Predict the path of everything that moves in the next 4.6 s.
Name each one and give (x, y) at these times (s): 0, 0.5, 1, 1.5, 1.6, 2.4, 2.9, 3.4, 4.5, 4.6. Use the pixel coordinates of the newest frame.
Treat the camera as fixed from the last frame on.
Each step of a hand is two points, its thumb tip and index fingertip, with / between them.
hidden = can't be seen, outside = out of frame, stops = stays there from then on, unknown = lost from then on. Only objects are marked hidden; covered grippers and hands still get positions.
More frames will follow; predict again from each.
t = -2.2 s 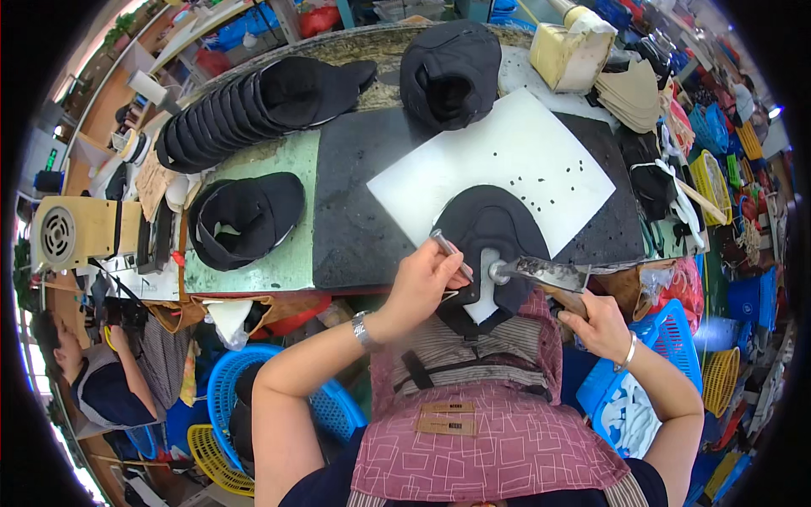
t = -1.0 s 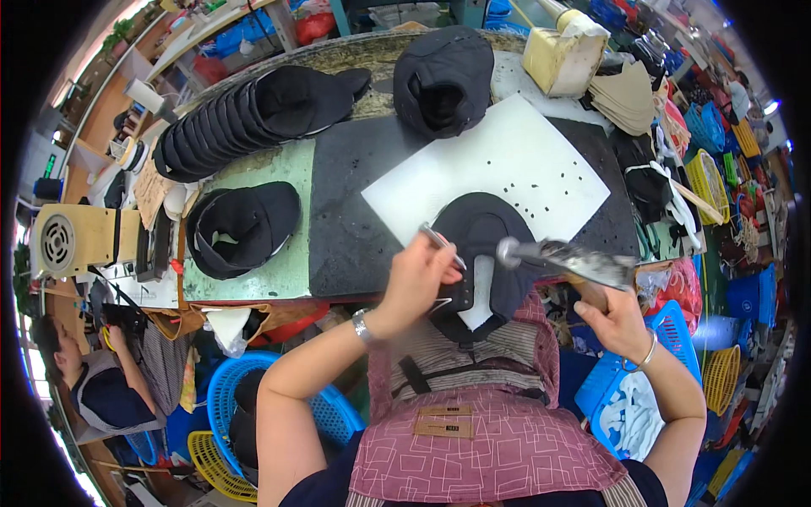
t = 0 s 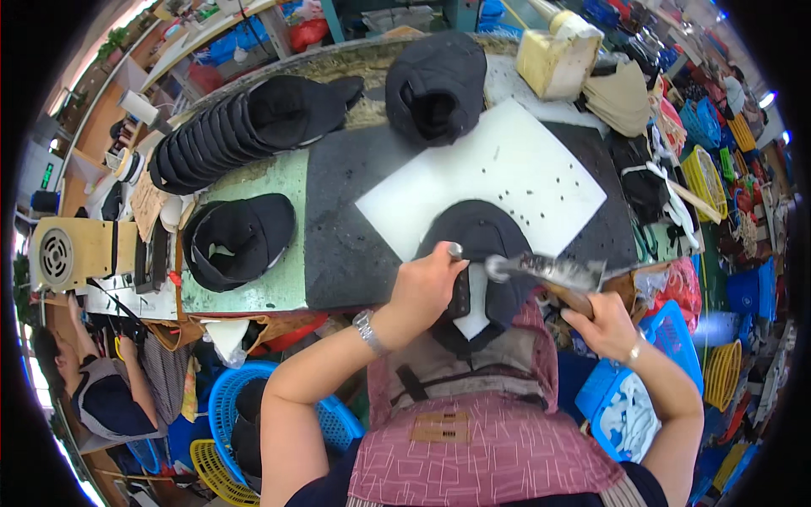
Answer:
claw hammer with wooden handle: (558, 279) (549, 308) (550, 312) (574, 311) (566, 296) (581, 288) (563, 288) (576, 202) (508, 246) (510, 247)
metal hole punch: (455, 253) (465, 282) (458, 270) (494, 290) (472, 265) (498, 265) (479, 245) (388, 326) (425, 216) (429, 251)
black shoe upper: (478, 251) (478, 251) (478, 251) (478, 251) (478, 251) (478, 251) (478, 251) (427, 295) (235, 229) (235, 229)
black shoe upper: (436, 86) (436, 86) (436, 86) (436, 86) (436, 86) (436, 86) (436, 86) (436, 86) (475, 263) (471, 263)
left hand: (464, 260)/(461, 254) (471, 293)/(470, 288) (468, 277)/(464, 278) (491, 298)/(484, 287) (481, 278)/(474, 272) (491, 275)/(485, 269) (481, 251)/(474, 249) (403, 328)/(395, 314) (439, 226)/(433, 224) (437, 251)/(438, 249)
right hand: (563, 319)/(574, 310) (557, 337)/(572, 329) (561, 345)/(569, 334) (583, 338)/(591, 335) (575, 333)/(584, 332) (584, 324)/(591, 318) (571, 327)/(576, 314) (559, 244)/(562, 234) (528, 293)/(540, 280) (530, 290)/(544, 281)

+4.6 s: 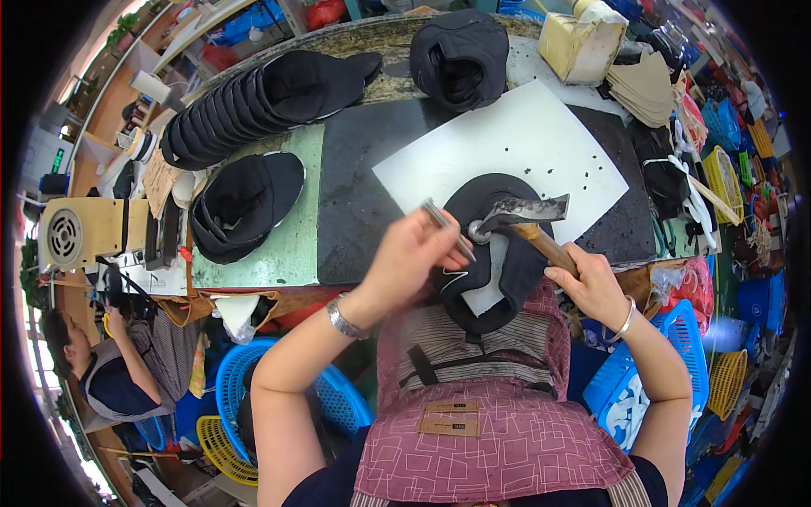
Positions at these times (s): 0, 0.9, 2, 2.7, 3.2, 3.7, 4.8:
claw hammer with wooden handle: (530, 229) (632, 251) (600, 278) (574, 277) (560, 287) (580, 319) (583, 278)
metal hole punch: (447, 228) (462, 250) (490, 245) (458, 208) (465, 257) (499, 290) (486, 242)
left hand: (455, 228)/(456, 227) (472, 259)/(466, 257) (486, 250)/(478, 238) (471, 216)/(461, 208) (472, 261)/(476, 259) (493, 303)/(492, 291) (493, 256)/(486, 249)
right hand: (548, 275)/(563, 267) (611, 306)/(613, 300) (592, 308)/(597, 297) (586, 315)/(598, 305) (567, 320)/(582, 312) (574, 344)/(586, 335) (582, 320)/(594, 309)

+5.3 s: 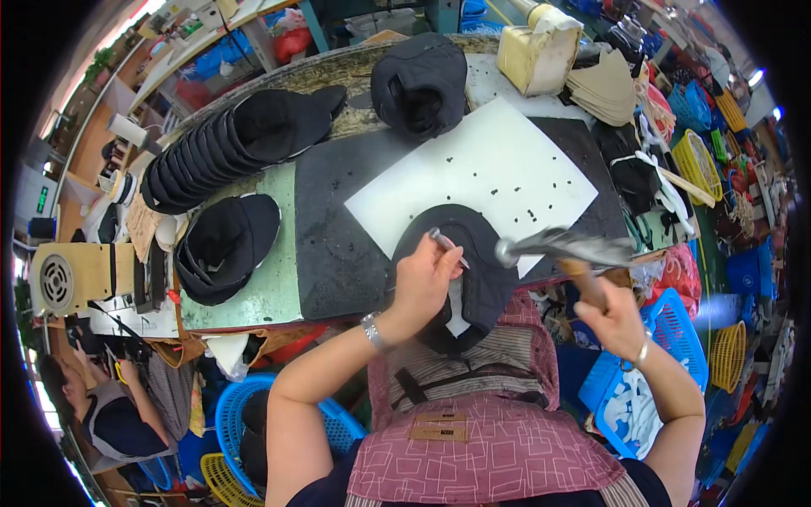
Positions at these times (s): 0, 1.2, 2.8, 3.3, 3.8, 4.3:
claw hammer with wooden handle: (574, 259) (404, 77) (535, 311) (623, 310) (535, 293) (563, 276)
metal hole punch: (449, 247) (284, 249) (443, 304) (453, 294) (448, 280) (454, 269)
black shoe upper: (456, 259) (221, 246) (233, 241) stops
black shoe upper: (418, 84) (423, 83) (456, 263) stops
left hand: (463, 254)/(456, 252) (278, 258)/(272, 251) (440, 307)/(435, 303) (450, 298)/(446, 290) (449, 284)/(440, 277) (446, 274)/(440, 268)
right hand: (582, 307)/(590, 302) (448, 87)/(450, 78) (557, 319)/(565, 312) (562, 333)/(562, 318) (553, 323)/(561, 306) (556, 311)/(560, 297)

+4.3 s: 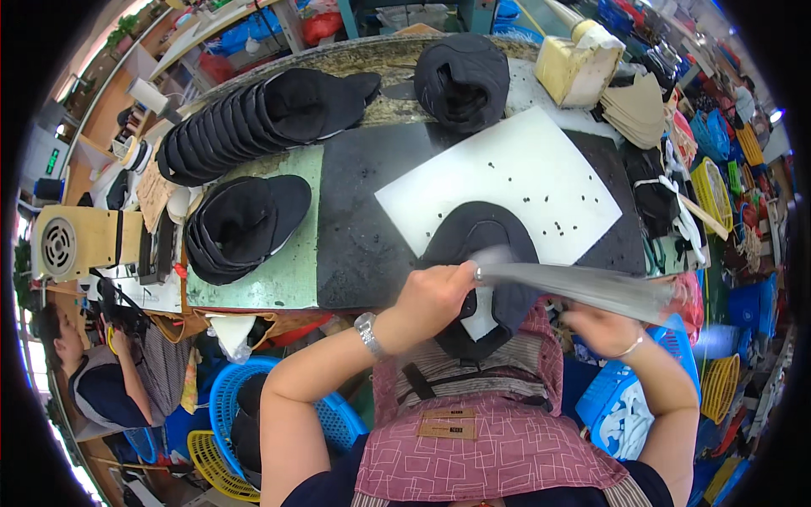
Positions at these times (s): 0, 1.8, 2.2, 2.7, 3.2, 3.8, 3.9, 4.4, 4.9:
claw hammer with wooden handle: (583, 289) (659, 407) (560, 321) (580, 333) (572, 305) (662, 266) (733, 329) (575, 290) (461, 72)
metal hole punch: (475, 273) (500, 324) (477, 284) (495, 291) (483, 271) (477, 257) (485, 262) (458, 300) (272, 232)
black shoe upper: (480, 259) (480, 259) (480, 259) (480, 259) (480, 259) (480, 259) (480, 259) (479, 304) (229, 220)
left hand: (467, 277)/(462, 270) (493, 332)/(494, 321) (480, 287)/(479, 288) (494, 307)/(489, 298) (491, 283)/(483, 278) (486, 267)/(480, 265) (490, 273)/(483, 269) (455, 292)/(457, 290) (265, 236)/(267, 228)
right hand: (573, 322)/(578, 308) (601, 403)/(599, 389) (562, 350)/(577, 347) (572, 357)/(577, 349) (580, 343)/(590, 337) (625, 326)/(628, 322) (644, 337)/(641, 328) (577, 329)/(584, 324) (477, 96)/(491, 69)

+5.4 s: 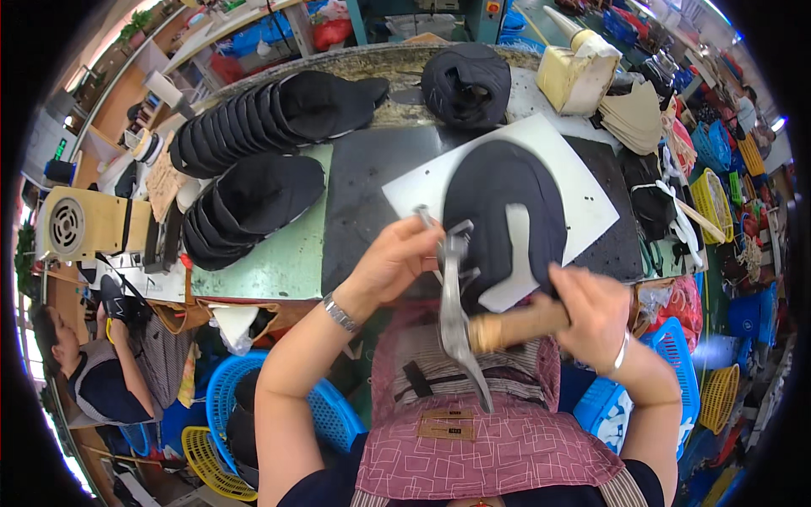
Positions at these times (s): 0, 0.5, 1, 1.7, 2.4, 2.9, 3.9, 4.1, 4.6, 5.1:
claw hammer with wooden handle: (494, 330) (523, 269) (523, 267) (692, 287) (567, 290) (586, 264) (551, 273) (551, 275) (550, 278) (547, 283)
metal hole punch: (430, 233) (437, 279) (461, 278) (469, 280) (468, 264) (462, 242) (458, 249) (476, 273) (478, 291) (467, 304)
black shoe upper: (504, 222) (499, 272) (502, 263) stops
left hand: (435, 231)/(440, 230) (445, 278)/(435, 285) (470, 287)/(465, 286) (476, 293)/(471, 287) (477, 275)/(473, 267) (475, 260)/(471, 257) (472, 270)/(464, 273) (482, 283)/(478, 264) (466, 280)/(467, 276) (471, 301)/(475, 289)
right hand: (559, 296)/(552, 264) (543, 314)/(548, 303) (539, 305)/(549, 295) (618, 336)/(617, 329) (573, 323)/(583, 316) (587, 310)/(598, 308) (556, 312)/(572, 312) (555, 313)/(570, 314) (553, 312)/(567, 314) (551, 312)/(564, 314)

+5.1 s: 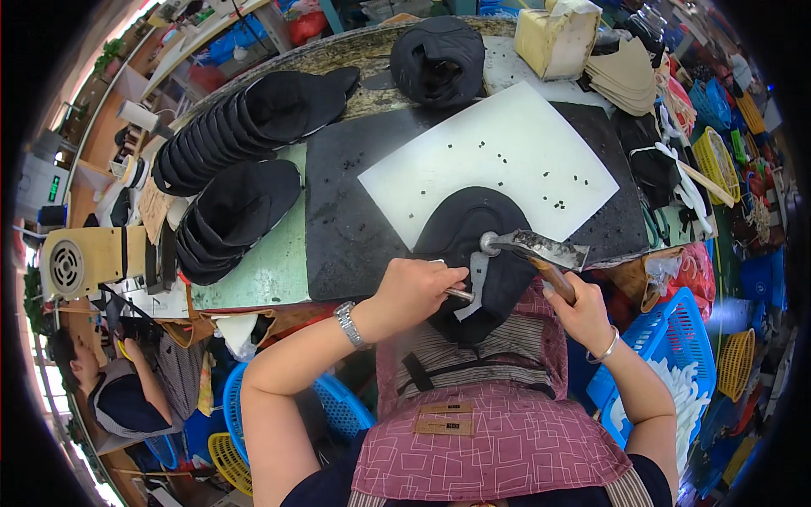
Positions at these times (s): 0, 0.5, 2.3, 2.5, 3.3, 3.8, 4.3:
claw hammer with wooden handle: (542, 262) (544, 269) (565, 278) (607, 353) (562, 303) stops
metal hole punch: (455, 293) (438, 340) (477, 276) (499, 299) (474, 313) (491, 309) (433, 248)
left hand: (459, 289)/(461, 276) (431, 335)/(437, 330) (486, 293)/(478, 283) (495, 305)/(486, 295) (476, 322)/(472, 316) (474, 309)/(483, 301) (446, 261)/(449, 265)
right hand: (548, 293)/(562, 294) (548, 294)/(563, 296) (573, 316)/(581, 306) (590, 367)/(591, 355) (569, 337)/(585, 336) stops

